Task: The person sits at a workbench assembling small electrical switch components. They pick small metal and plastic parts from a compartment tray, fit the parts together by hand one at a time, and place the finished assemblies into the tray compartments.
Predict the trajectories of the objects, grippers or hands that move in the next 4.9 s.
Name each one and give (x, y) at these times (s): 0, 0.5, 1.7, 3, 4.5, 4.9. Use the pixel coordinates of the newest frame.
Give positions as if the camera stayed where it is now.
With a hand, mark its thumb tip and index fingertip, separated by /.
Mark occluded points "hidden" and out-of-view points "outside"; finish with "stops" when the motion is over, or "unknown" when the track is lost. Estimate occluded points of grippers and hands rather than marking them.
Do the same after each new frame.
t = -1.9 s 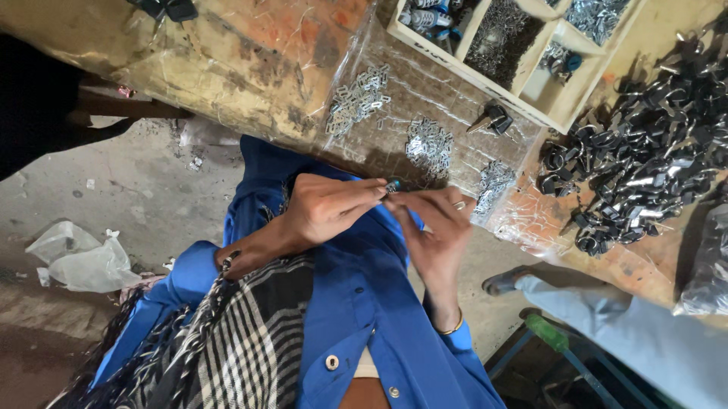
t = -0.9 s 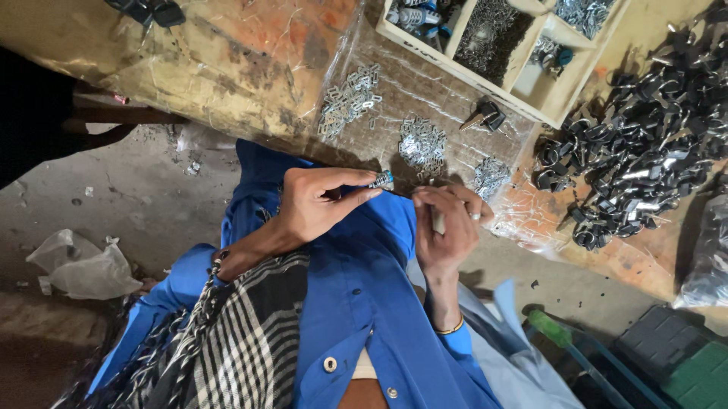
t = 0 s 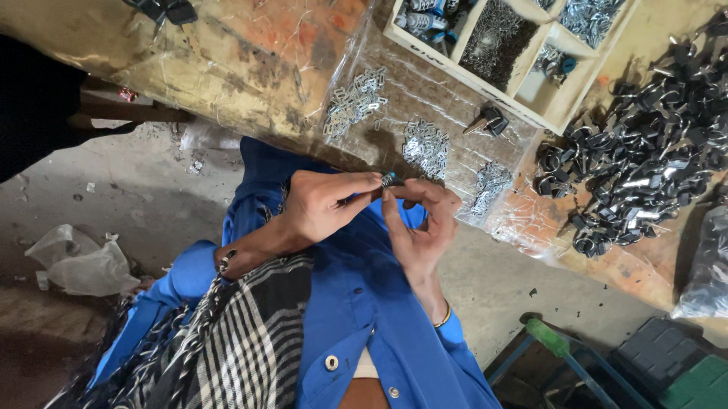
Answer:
black-headed keys on a ring: (491, 120) (491, 120) (454, 201) hidden hidden hidden
black-headed keys on a ring: hidden hidden hidden (576, 168) (526, 136) (530, 130)
left hand: (372, 193)/(375, 180) (379, 212)/(393, 199) (393, 181)/(396, 164) (408, 221)/(409, 190) (507, 2)/outside outside
right hand: (387, 194)/(409, 179) (389, 213)/(407, 203) (457, 201)/(472, 191) (583, 162)/(621, 138) (519, 145)/(541, 128) (531, 82)/(543, 62)

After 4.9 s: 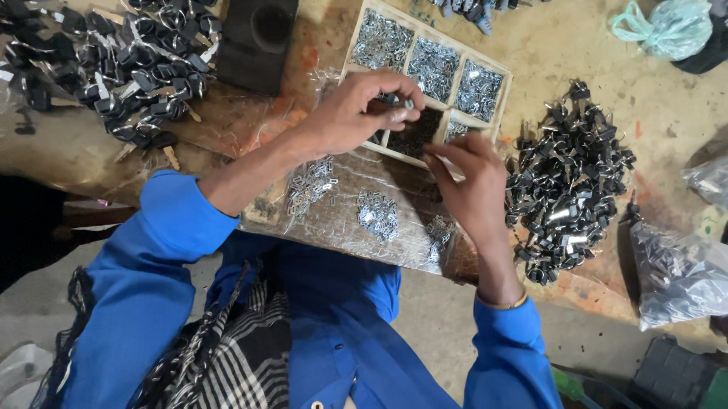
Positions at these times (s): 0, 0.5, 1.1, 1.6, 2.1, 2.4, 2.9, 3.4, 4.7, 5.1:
small metal lock cylinder with blue end: (403, 105) (419, 101) (421, 103) (419, 102) (421, 95) (422, 97) (425, 99) (421, 101) stops
left hand: (412, 115)/(426, 103) (413, 111)/(417, 92) (412, 111)/(418, 93) (412, 114)/(414, 95) (414, 108)/(417, 89) (415, 109)/(418, 89) (418, 110)/(419, 91) (417, 113)/(418, 94) stops
right hand: (428, 159)/(431, 146) (421, 121)/(430, 113) (432, 112)/(440, 101) (443, 103)/(451, 94) (439, 119)/(443, 106) (429, 125)/(436, 120) (442, 101)/(450, 96) (435, 109)/(440, 96) (430, 108)/(432, 97) (428, 114)/(436, 108)

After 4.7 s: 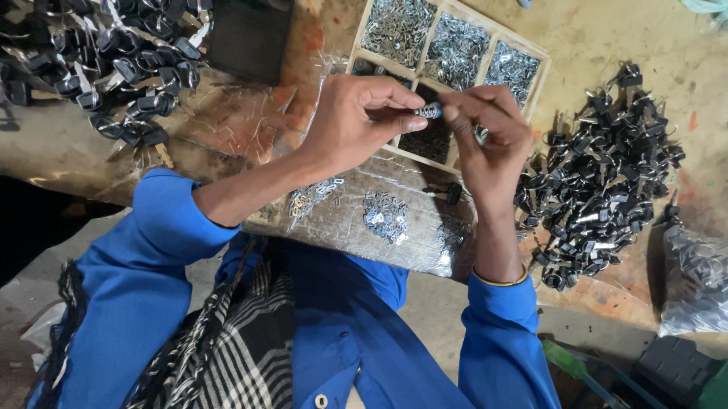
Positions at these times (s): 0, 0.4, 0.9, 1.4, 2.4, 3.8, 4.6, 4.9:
left hand: (421, 122)/(423, 102) (421, 122)/(421, 102) (422, 122)/(422, 103) (425, 127)/(423, 107) (419, 126)/(422, 111) (419, 121)/(415, 108) (416, 127)/(419, 117) (417, 129)/(417, 117)

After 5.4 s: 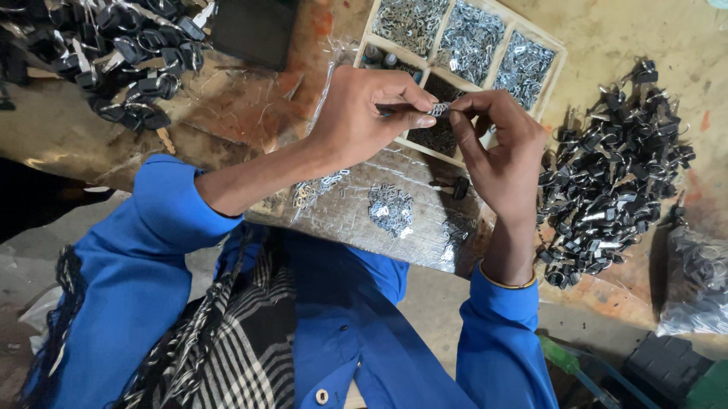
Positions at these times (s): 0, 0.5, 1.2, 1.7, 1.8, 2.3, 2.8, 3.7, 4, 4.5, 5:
small metal lock cylinder with blue end: (438, 109) (434, 109) (437, 106) (418, 136) (400, 150) (336, 249) (356, 259) (351, 264) (351, 264) (352, 262) (357, 262)
left hand: (429, 118)/(428, 105) (428, 120)/(426, 108) (427, 114)/(423, 101) (403, 139)/(399, 125) (384, 156)/(381, 140) (326, 260)/(328, 242) (344, 273)/(346, 256) (341, 276)/(341, 262) (340, 274)/(339, 260) (344, 274)/(343, 259) (347, 273)/(348, 258)
right hand: (454, 114)/(459, 107) (451, 112)/(452, 106) (467, 195)/(468, 184) (376, 238)/(392, 221) (339, 250)/(360, 216) (349, 266)/(352, 257) (372, 270)/(377, 267) (407, 267)/(425, 255) (392, 285)/(415, 265) (382, 281)/(389, 278) (364, 275)/(388, 266)

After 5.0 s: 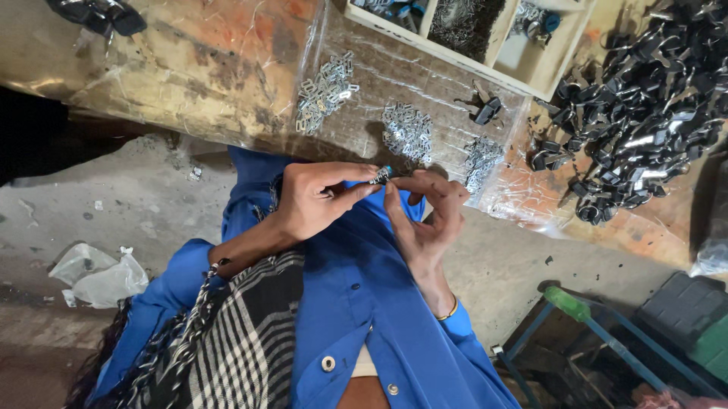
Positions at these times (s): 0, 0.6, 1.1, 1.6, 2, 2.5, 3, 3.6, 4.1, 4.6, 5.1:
right hand: (389, 188)/(416, 176) (431, 193)/(450, 181) (409, 200)/(421, 196) (384, 185)/(401, 172) (395, 188)/(403, 173) (407, 188)/(411, 182) (390, 182)/(401, 181) (386, 185)/(400, 169) (393, 184)/(398, 177) (380, 184)/(396, 175) (431, 182)/(455, 164)

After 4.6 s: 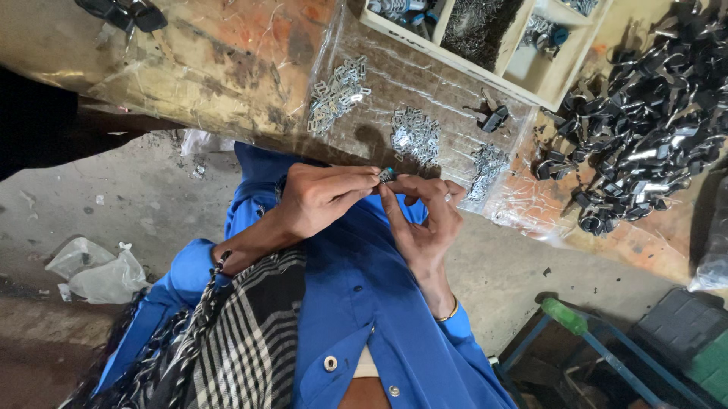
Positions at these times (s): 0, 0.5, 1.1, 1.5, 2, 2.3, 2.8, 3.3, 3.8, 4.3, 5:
small metal lock cylinder with blue end: (386, 175) (383, 181) (382, 176) (385, 173) (391, 182) (390, 203) (385, 185) (378, 180) (382, 186) (379, 194) (380, 195)
black-headed keys on a ring: (493, 117) (493, 117) (493, 117) (493, 117) (493, 117) (493, 117) (492, 202) (424, 186) (410, 192) (405, 201) (398, 203)
left hand: (370, 188)/(369, 177) (373, 193)/(370, 175) (371, 190)/(368, 173) (376, 187)/(373, 170) (375, 194)/(377, 183) (380, 207)/(390, 193) (382, 193)/(384, 171) (376, 183)/(379, 166) (371, 189)/(382, 170) (368, 189)/(340, 178) (364, 187)/(326, 178)
right hand: (384, 190)/(401, 181) (435, 189)/(460, 172) (422, 216)/(427, 209) (395, 190)/(401, 183) (385, 198)/(402, 173) (404, 189)/(418, 176) (499, 190)/(503, 175) (414, 190)/(421, 172) (403, 196)/(409, 185) (404, 211)/(405, 202) (395, 205)/(394, 192)

